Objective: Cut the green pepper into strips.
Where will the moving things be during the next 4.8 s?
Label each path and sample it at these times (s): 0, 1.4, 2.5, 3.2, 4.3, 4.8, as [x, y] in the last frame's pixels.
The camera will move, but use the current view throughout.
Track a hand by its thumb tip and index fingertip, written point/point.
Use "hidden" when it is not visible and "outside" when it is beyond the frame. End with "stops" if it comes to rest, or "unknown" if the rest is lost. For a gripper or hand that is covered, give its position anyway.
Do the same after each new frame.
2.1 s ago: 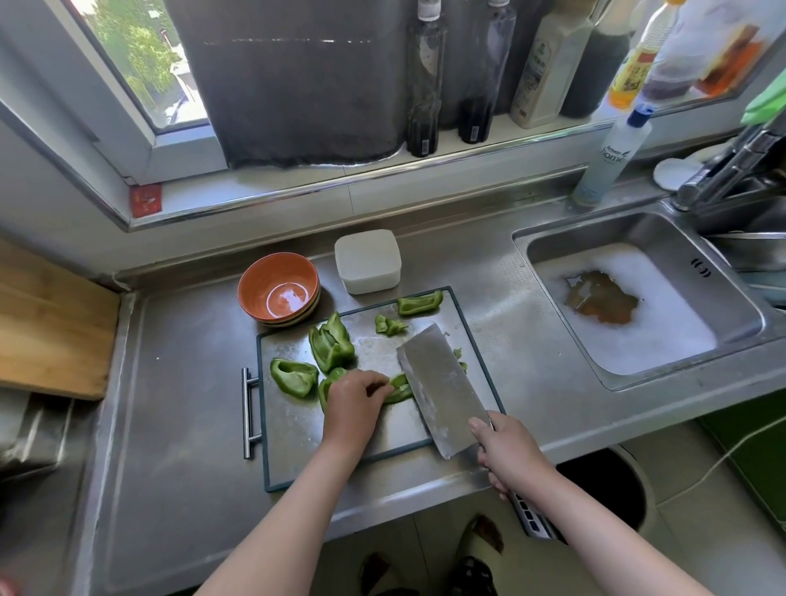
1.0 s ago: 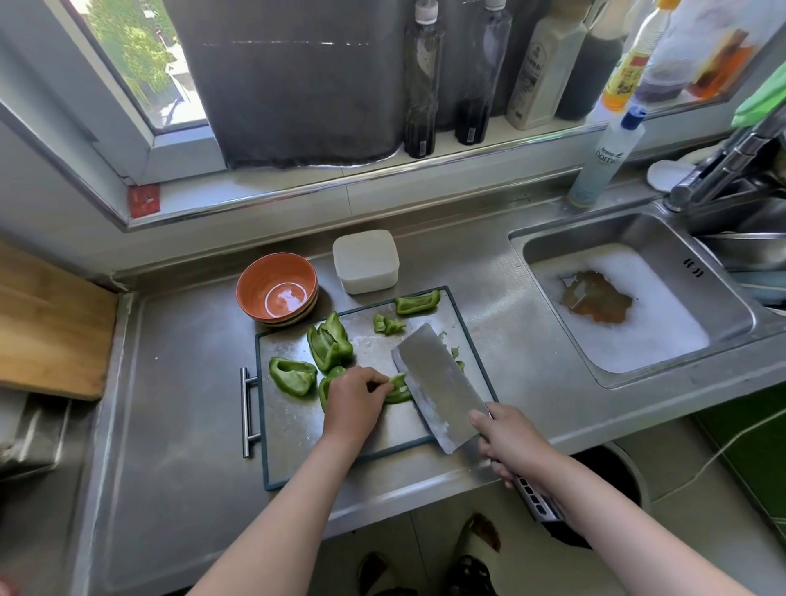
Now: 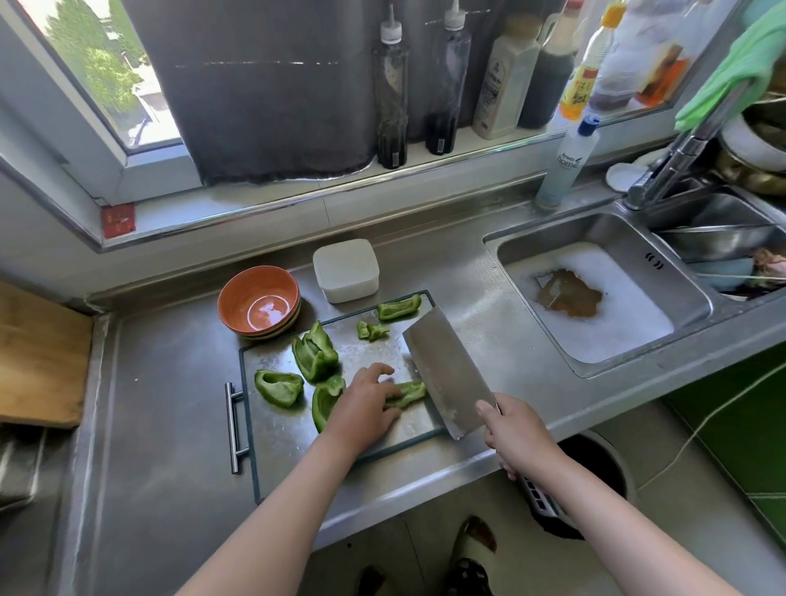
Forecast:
steel cleaver: [456, 383] [445, 388] [441, 389] [444, 371] [465, 328] [454, 331]
left hand: [402, 406]/[401, 390] [398, 408]/[398, 405] [393, 411]/[393, 407] [398, 412]/[399, 386] [413, 358]/[417, 355] [418, 379]/[415, 380]
right hand: [482, 402]/[490, 424] [469, 405]/[476, 427] [461, 407]/[469, 427] [468, 389]/[475, 408] [486, 344]/[489, 363] [475, 348]/[482, 368]

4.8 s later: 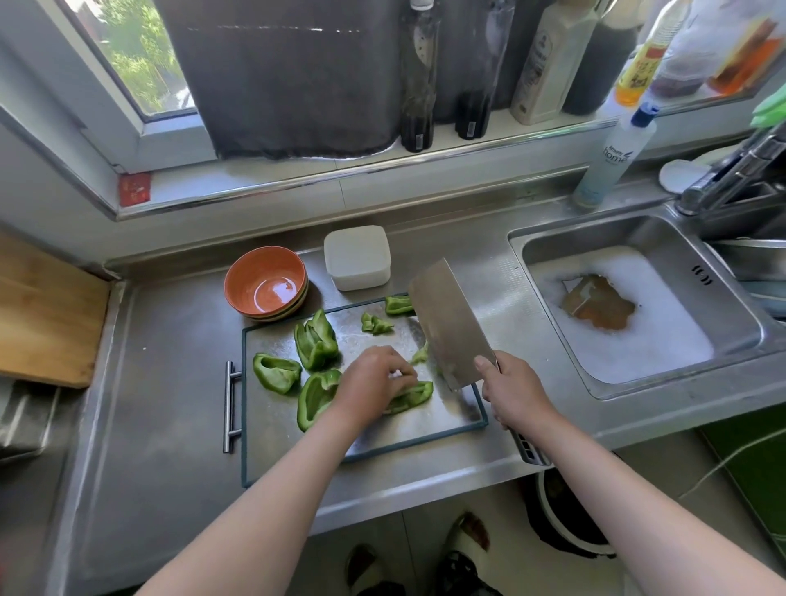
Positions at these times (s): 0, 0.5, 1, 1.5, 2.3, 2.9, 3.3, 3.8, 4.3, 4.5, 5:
steel cleaver: [459, 337] [473, 330] [443, 328] [415, 293] [347, 338] [359, 405] [382, 405] [370, 395] [363, 390] [373, 389] [427, 331]
long narrow green pepper piece: [410, 397] [410, 397] [390, 393] [348, 332] stops
wide hollow green pepper piece: [316, 398] [316, 398] [316, 398] [316, 398] [318, 400] [348, 408] [353, 407] [354, 408] [348, 415] [347, 416] [356, 432]
left hand: [417, 381]/[413, 382] [392, 353]/[405, 348] [370, 379]/[382, 367] [339, 308]/[359, 293] [322, 429]/[315, 399] [335, 411]/[336, 390] [339, 421]/[338, 399] [339, 420]/[344, 401] [333, 436]/[335, 416] [336, 436]/[339, 408] [372, 370]/[379, 355]
right hand: [481, 357]/[485, 380] [495, 351]/[500, 375] [464, 348]/[468, 373] [437, 313]/[440, 333] [375, 365]/[381, 385] [400, 420]/[380, 403] [418, 415]/[403, 405] [415, 406]/[416, 420] [402, 403]/[404, 417] [410, 401]/[426, 422] [452, 358]/[452, 376]

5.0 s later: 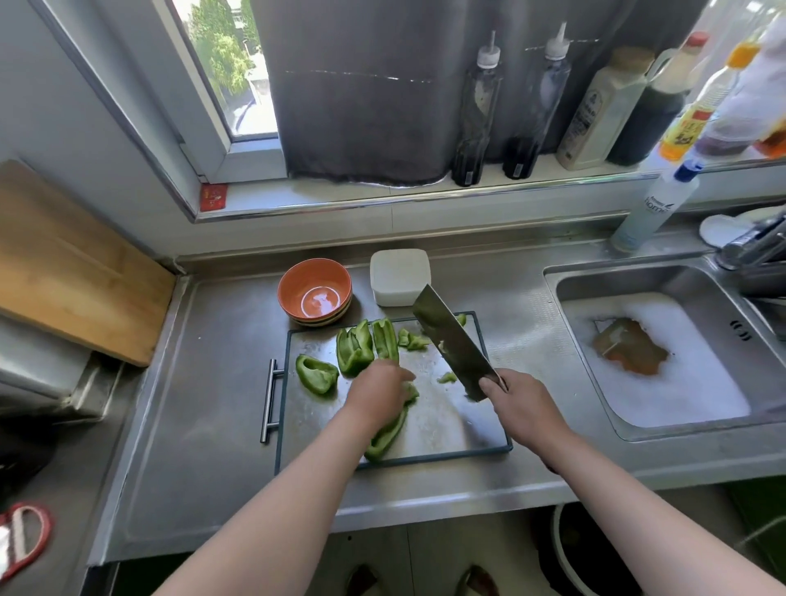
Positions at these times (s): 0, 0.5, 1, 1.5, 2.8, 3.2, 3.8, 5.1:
steel cleaver: [463, 351] [475, 348] [459, 382] [459, 389] [452, 395] [460, 388] [485, 337] [504, 350]
small green pepper chunk: [409, 393] [423, 385] [423, 392] [429, 390] hidden hidden [419, 337] hidden
left hand: [405, 383]/[413, 369] [420, 378]/[430, 369] [413, 399]/[424, 386] [424, 410]/[429, 403] [435, 399]/[436, 403] [422, 401]/[424, 401] [425, 334]/[426, 328] [448, 362]/[454, 348]
right hand: [485, 379]/[483, 397] [494, 377]/[497, 395] [483, 404]/[486, 423] [486, 411]/[490, 427] [485, 416]/[488, 434] [487, 409]/[495, 429] [512, 361]/[514, 382] [524, 375]/[526, 399]

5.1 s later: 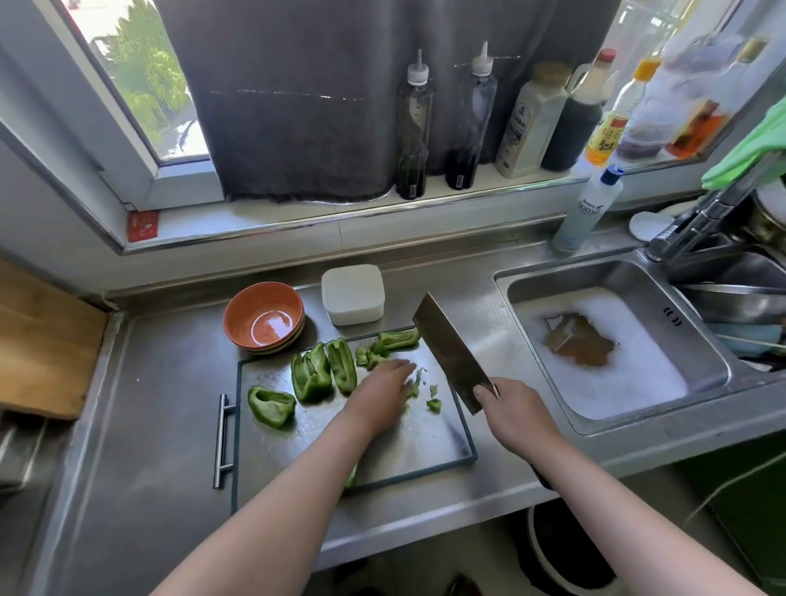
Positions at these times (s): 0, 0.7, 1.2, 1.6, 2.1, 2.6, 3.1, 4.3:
steel cleaver: [459, 361] [447, 405] [461, 396] [455, 403] [467, 415] [457, 415] [459, 417] [512, 437]
pale green pepper scraps: [424, 394] [415, 412] [415, 412] [415, 412] [415, 412] [420, 408] [429, 413] [499, 419]
left hand: [407, 379]/[413, 363] [370, 394]/[377, 381] [368, 408]/[372, 391] [338, 418]/[336, 402] [398, 421]/[366, 390] [427, 406]/[408, 367] [443, 411]/[425, 369] [516, 424]/[514, 374]
right hand: [480, 385]/[484, 410] [477, 427]/[483, 454] [490, 419]/[496, 444] [480, 427]/[484, 454] [485, 438]/[484, 454] [474, 438]/[477, 458] [478, 438]/[481, 459] [508, 459]/[502, 484]

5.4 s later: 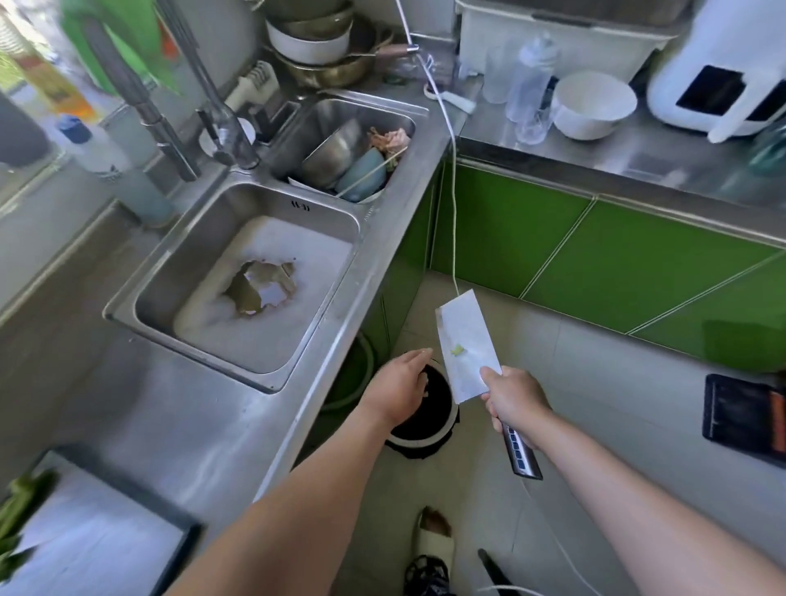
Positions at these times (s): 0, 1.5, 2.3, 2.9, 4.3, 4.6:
steel cleaver: [473, 359] [242, 395] outside outside outside outside
left hand: [421, 371]/[430, 349] [211, 438]/[224, 436] outside outside outside outside
right hand: [487, 375]/[485, 393] [278, 394]/[302, 423] outside [74, 595]/outside outside outside

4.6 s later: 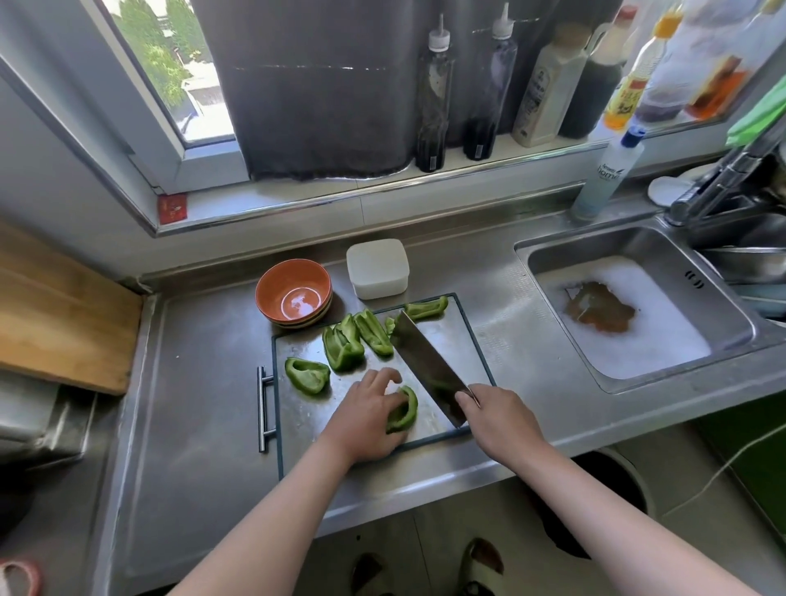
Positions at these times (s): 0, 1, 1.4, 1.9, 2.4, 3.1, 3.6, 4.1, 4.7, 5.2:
steel cleaver: [438, 376] [424, 391] [425, 391] [428, 387] [432, 388] [464, 342] [470, 335] [457, 339] [487, 324] [738, 342]
wide hollow green pepper piece: [403, 410] [413, 397] [411, 395] [411, 396] [409, 399] [402, 406] [397, 411] stops
small green pepper end piece: hidden hidden hidden hidden hidden [427, 380] [430, 375] [432, 375] [432, 363] [432, 363]
left hand: [408, 428]/[408, 400] [411, 424]/[410, 418] [407, 415]/[406, 412] [413, 401]/[411, 409] [405, 413]/[406, 413] [427, 375]/[433, 360] [429, 372]/[426, 369] [428, 375]/[427, 373] [444, 318]/[443, 319] [692, 393]/[680, 392]
right hand: [463, 389]/[472, 417] [472, 428]/[483, 430] [469, 423]/[477, 424] [466, 397]/[473, 411] [467, 396]/[476, 410] [493, 356]/[497, 374] [499, 352]/[501, 371] [487, 357]/[488, 373] [514, 347]/[515, 369] [770, 375]/[763, 402]

